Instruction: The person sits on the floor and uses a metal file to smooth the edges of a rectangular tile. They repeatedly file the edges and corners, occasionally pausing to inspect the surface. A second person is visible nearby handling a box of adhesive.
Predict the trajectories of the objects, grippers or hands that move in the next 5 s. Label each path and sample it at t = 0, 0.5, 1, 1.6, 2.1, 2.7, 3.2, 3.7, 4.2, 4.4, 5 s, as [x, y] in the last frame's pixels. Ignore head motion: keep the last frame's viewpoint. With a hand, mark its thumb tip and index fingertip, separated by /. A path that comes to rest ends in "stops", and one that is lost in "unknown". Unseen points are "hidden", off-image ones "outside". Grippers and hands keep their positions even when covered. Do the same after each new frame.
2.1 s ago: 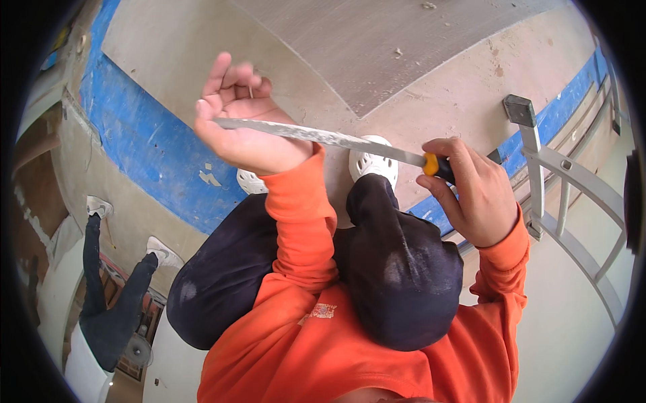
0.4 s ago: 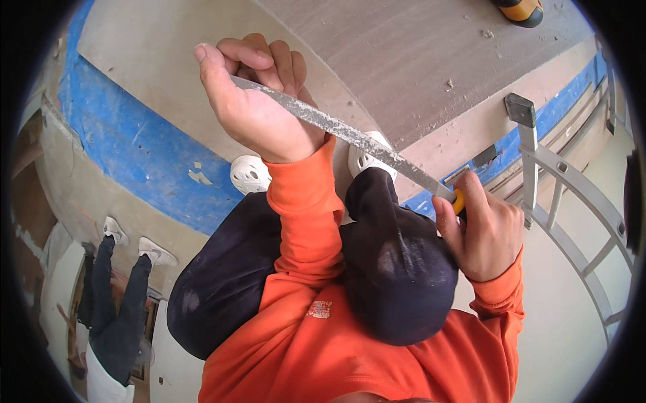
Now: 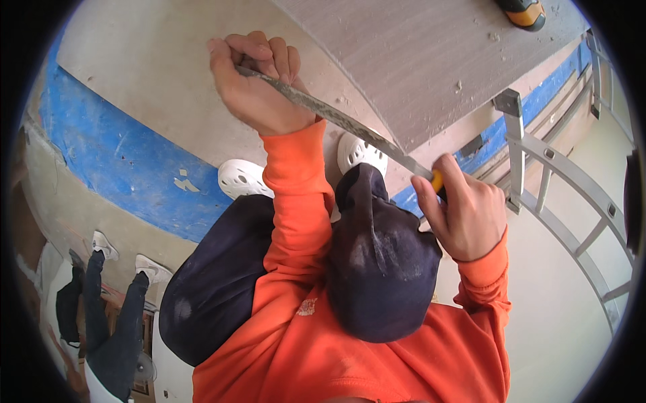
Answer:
metal file with yellow and black handle: [355, 127] [372, 133] [376, 133] [359, 91] [373, 94] [353, 88] [375, 110] [388, 184] [374, 127] [372, 133] [343, 115]
left hand: [201, 39]/[256, 54] [208, 30]/[272, 44] [176, 48]/[269, 18] outside outside unknown
right hand: [414, 176]/[437, 175] [429, 203]/[457, 205] [435, 189]/[457, 185] [407, 162]/[435, 169] [419, 169]/[445, 177] [412, 149]/[433, 152] [426, 187]/[448, 191] [429, 198]/[451, 198] [421, 197]/[445, 203] [421, 201]/[452, 207] [395, 181]/[435, 190]

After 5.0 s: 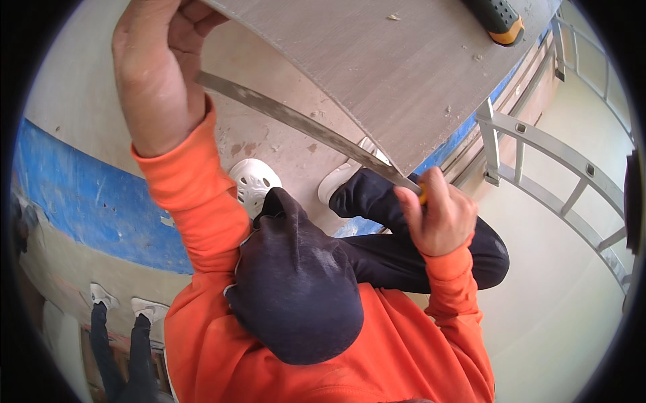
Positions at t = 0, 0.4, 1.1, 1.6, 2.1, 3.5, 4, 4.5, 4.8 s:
metal file with yellow and black handle: [328, 136] [337, 132] [341, 137] [363, 152] [408, 157] [401, 105] [417, 104] [405, 125] [368, 87]
right hand: [387, 191]/[425, 193] [391, 191]/[425, 195] [392, 181]/[429, 186] [405, 185]/[431, 191] [420, 191]/[427, 186] [420, 183]/[425, 177] [423, 180]/[428, 183] [411, 162]/[419, 166] [398, 162]/[401, 159]

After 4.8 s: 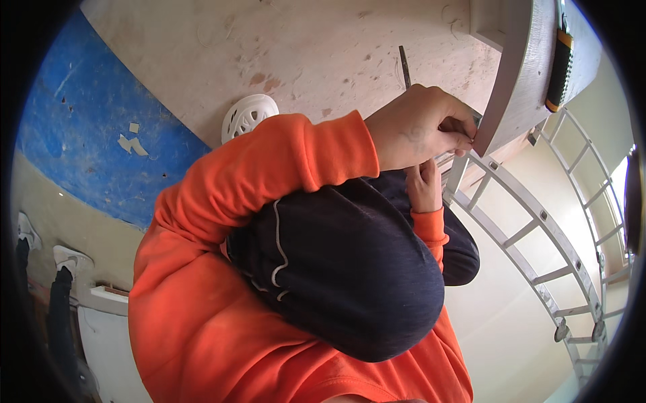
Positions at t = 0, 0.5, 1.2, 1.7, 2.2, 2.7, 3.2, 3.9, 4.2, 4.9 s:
metal file with yellow and black handle: [408, 81] [437, 116] [449, 118] [455, 124] [435, 123] [509, 154] [438, 114] [443, 98] [436, 98] [431, 79]
left hand: [467, 145]/[472, 138] [464, 129]/[467, 127] [525, 83]/[520, 43] [519, 81]/[520, 19] [495, 45]/outside [469, 144]/[465, 120] unknown
right hand: [409, 153]/[408, 152] [435, 173]/[438, 170] [448, 171]/[444, 190] [451, 173]/[447, 191] [446, 190]/[447, 192] [494, 200]/[495, 188] [449, 160]/[459, 153] [426, 145]/[432, 144] [407, 130]/[416, 125] [405, 131]/[407, 124]

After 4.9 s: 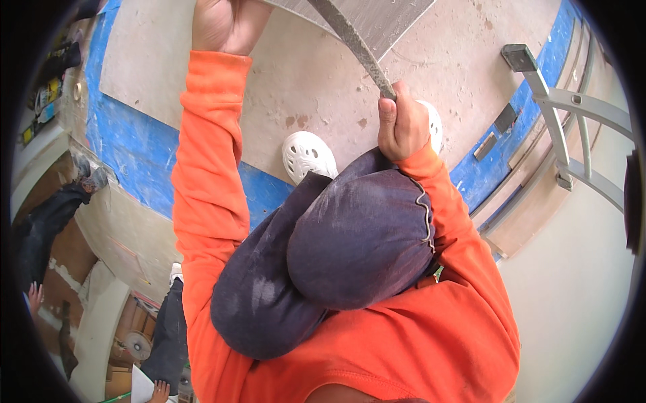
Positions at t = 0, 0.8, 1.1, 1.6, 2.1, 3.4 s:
metal file with yellow and black handle: [355, 42] [323, 86] [316, 80] [308, 95] [349, 83] [355, 80]
left hand: outside outside outside outside [240, 50]/outside [231, 74]/[248, 24]
right hand: [372, 100]/[379, 93] [349, 92]/[350, 80] [329, 90]/[336, 77] [333, 92]/[339, 80] [400, 109]/[396, 97] [405, 104]/[412, 98]

